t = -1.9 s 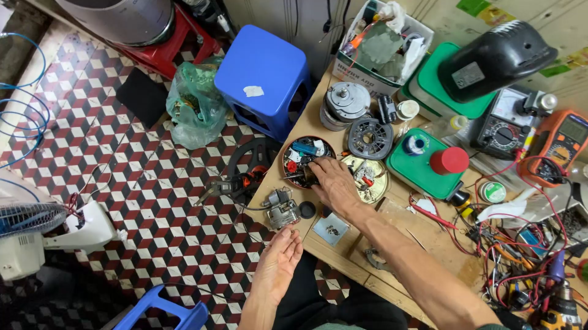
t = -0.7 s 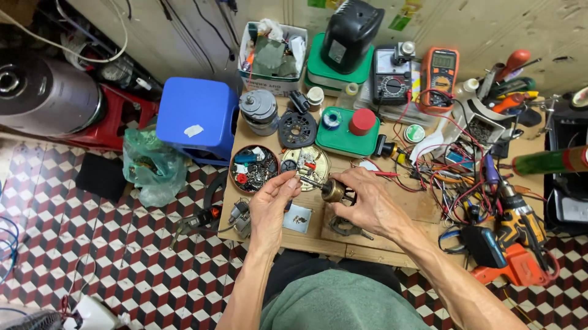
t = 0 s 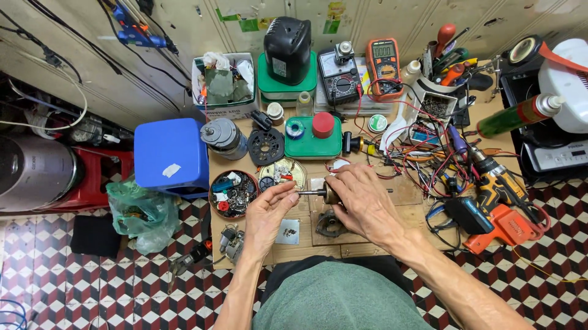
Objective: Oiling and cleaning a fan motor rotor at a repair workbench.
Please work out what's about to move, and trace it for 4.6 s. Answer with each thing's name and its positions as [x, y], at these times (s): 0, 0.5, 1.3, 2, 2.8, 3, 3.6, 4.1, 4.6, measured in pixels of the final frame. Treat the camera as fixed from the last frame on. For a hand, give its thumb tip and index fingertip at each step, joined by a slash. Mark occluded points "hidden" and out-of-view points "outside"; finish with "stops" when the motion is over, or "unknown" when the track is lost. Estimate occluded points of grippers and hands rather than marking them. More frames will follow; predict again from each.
fan motor rotor with steel shaft: [331, 192] [327, 197] [321, 196] [321, 195] [327, 199] [329, 199] [358, 182] [358, 178] [358, 176]
left hand: [294, 198]/[293, 183] [301, 198]/[297, 175] [301, 196]/[306, 190] [303, 196]/[307, 189] [313, 200]/[314, 191] [318, 202]/[315, 186] [303, 203]/[303, 210] [322, 164]/[326, 171] [307, 138]/[310, 142]
right hand: [337, 207]/[328, 177] [330, 211]/[325, 180] [323, 208]/[318, 178] [323, 207]/[318, 177] [325, 214]/[329, 183] [326, 210]/[327, 181] [359, 189]/[358, 170] [356, 182]/[359, 163] [369, 181]/[374, 153]

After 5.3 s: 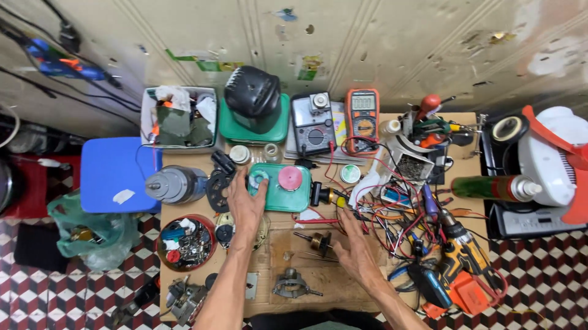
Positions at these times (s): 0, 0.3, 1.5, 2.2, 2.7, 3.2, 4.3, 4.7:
small white pill bottle with orange label: [240, 155] [240, 155] [282, 280] [303, 297] [307, 280] [318, 272] [332, 283] [339, 284]
left hand: [260, 179]/[244, 165] [265, 176]/[242, 163] [286, 288]/[285, 259] [294, 276]/[316, 274] [294, 252]/[324, 261] [299, 242]/[328, 250] [302, 258]/[320, 255] [310, 266]/[322, 263]
right hand: [334, 243]/[341, 209] [343, 235]/[358, 202] [271, 304]/[281, 264] outside/[305, 289] outside/[300, 300] [320, 321]/[305, 289] [319, 316]/[335, 277] [323, 315]/[342, 279]

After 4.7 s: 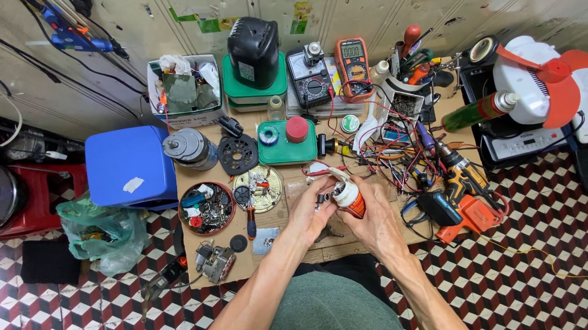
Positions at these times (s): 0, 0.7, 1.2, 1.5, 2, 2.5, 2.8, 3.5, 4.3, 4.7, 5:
small white pill bottle with orange label: [350, 199] [343, 200] [312, 190] [295, 180] [289, 176] [295, 176] [293, 174] [267, 142] [252, 117] stops
left hand: [323, 179]/[332, 178] [314, 170]/[321, 167] [293, 158]/[301, 155] [280, 146]/[289, 146] [268, 145]/[279, 143] [275, 157]/[281, 156] [264, 157]/[271, 154] [229, 189]/[235, 187] [268, 188]/[274, 183] [342, 204]/[346, 204] [365, 199]/[365, 200]
right hand: [343, 213]/[354, 175] [331, 211]/[348, 183] [310, 204]/[328, 168] [292, 193]/[314, 156] [282, 188]/[304, 151] [285, 191]/[304, 144] [282, 181]/[299, 152] [249, 147]/[257, 115] [297, 178]/[294, 173] [350, 210]/[349, 203] [378, 198]/[379, 194]

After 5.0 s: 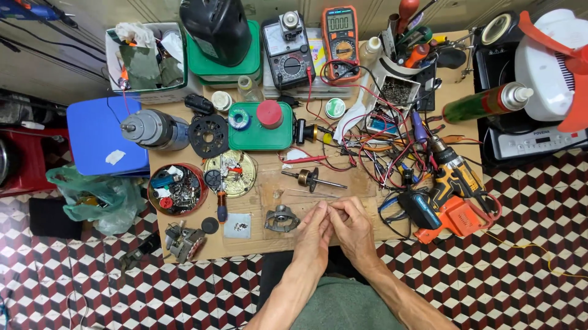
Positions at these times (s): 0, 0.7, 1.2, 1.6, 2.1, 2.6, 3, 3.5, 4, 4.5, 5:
fan motor rotor with steel shaft: [308, 179] [308, 178] [309, 180] [310, 169] [311, 179] [312, 195] [326, 198] [324, 197] [311, 209] [311, 207] [344, 191]
left hand: [321, 207]/[324, 206] [281, 172]/[284, 179] [294, 171]/[296, 179] [293, 162]/[296, 165] [284, 182]/[290, 183] [285, 213]/[294, 206] [297, 209]/[306, 203] [297, 209]/[306, 208] [286, 219]/[294, 221] [287, 216]/[295, 215] [347, 212]/[338, 189]
right hand: [330, 211]/[332, 206] [350, 189]/[349, 184] [348, 185]/[346, 182] [348, 172]/[346, 169] [350, 182]/[343, 180] [369, 214]/[365, 197] [360, 222]/[359, 208] [355, 219]/[353, 209] [342, 226]/[337, 213] [348, 225]/[340, 222] [372, 218]/[361, 215]

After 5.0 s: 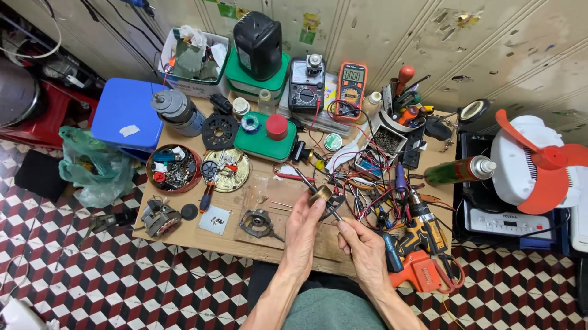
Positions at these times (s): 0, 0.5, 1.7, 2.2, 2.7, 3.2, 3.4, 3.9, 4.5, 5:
fan motor rotor with steel shaft: [324, 199] [290, 212] [282, 189] [287, 175] [284, 181] [288, 184] [286, 180] [275, 187] [261, 215] [265, 210]
clear plastic oil bottle with white cap: [371, 105] [371, 105] [371, 105] [371, 105] [364, 99] [364, 95] [363, 95] [363, 117] [340, 159] [339, 161]
left hand: [320, 204]/[319, 189] [286, 207]/[290, 205] [274, 184]/[280, 187] [278, 169]/[285, 171] [277, 176]/[280, 178] [283, 180]/[287, 182] [280, 176]/[283, 178] [274, 186]/[272, 179] [270, 221]/[256, 205] [275, 218]/[258, 201]
right hand: [342, 226]/[333, 223] [323, 229]/[310, 232] [342, 172]/[331, 175] [374, 118]/[365, 117] [371, 98]/[360, 99] [371, 96]/[355, 97] [372, 96]/[355, 107] [355, 136]/[344, 126] [327, 174]/[334, 150] [326, 177]/[334, 154]

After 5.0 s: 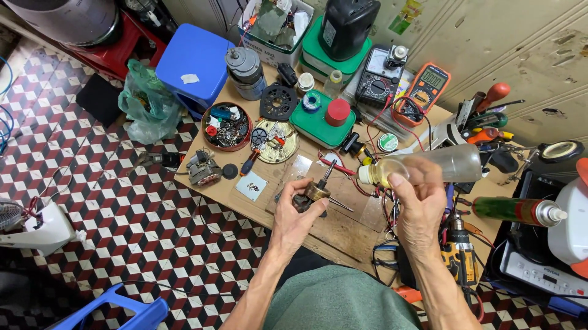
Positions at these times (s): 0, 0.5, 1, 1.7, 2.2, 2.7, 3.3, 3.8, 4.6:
fan motor rotor with steel shaft: [316, 192] [320, 193] [321, 194] [321, 193] [322, 195] [323, 195] [304, 198] [276, 199] [287, 180]
clear plastic oil bottle with white cap: [423, 168] [426, 168] [428, 170] [430, 169] [432, 168] [436, 169] [418, 178] [363, 163] [360, 155]
left hand: [326, 203]/[311, 182] [329, 203]/[315, 183] [331, 203]/[315, 183] [330, 202]/[316, 183] [331, 203]/[317, 184] [330, 203]/[317, 184] [314, 202]/[302, 187] [280, 200]/[271, 194] [291, 181]/[284, 174]
right hand: [396, 179]/[408, 159] [397, 180]/[411, 158] [400, 180]/[413, 160] [401, 179]/[415, 160] [405, 176]/[418, 158] [409, 176]/[423, 159] [417, 173]/[405, 174] [368, 150]/[349, 159] [338, 162]/[336, 165]

